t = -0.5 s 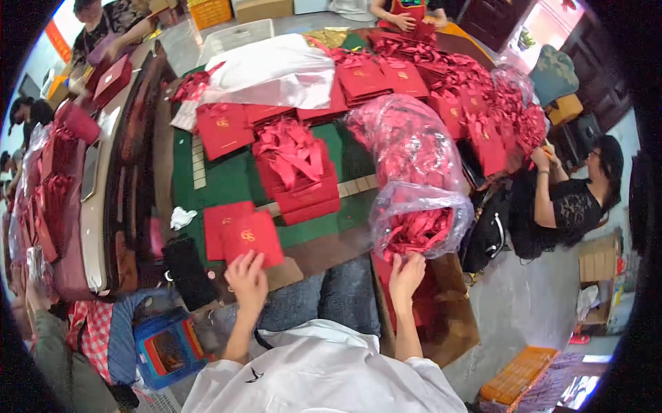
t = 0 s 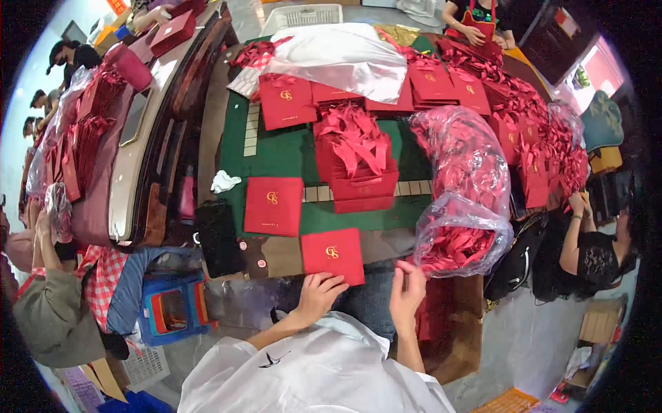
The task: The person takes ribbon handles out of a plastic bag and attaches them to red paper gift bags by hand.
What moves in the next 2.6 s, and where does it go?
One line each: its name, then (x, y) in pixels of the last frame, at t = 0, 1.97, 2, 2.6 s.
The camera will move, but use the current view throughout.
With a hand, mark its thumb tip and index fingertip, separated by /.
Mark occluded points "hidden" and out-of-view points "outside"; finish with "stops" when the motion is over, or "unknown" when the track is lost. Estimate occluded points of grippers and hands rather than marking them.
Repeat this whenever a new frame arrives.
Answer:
red ribbon handle: (402, 271) (391, 281) (391, 281) (376, 274)
left hand: (336, 292)/(345, 284) (345, 248)/(347, 242) (345, 248)/(347, 242) (351, 259)/(360, 255)
right hand: (399, 270)/(400, 266) (354, 251)/(357, 246) (354, 251)/(358, 245) (364, 251)/(362, 249)

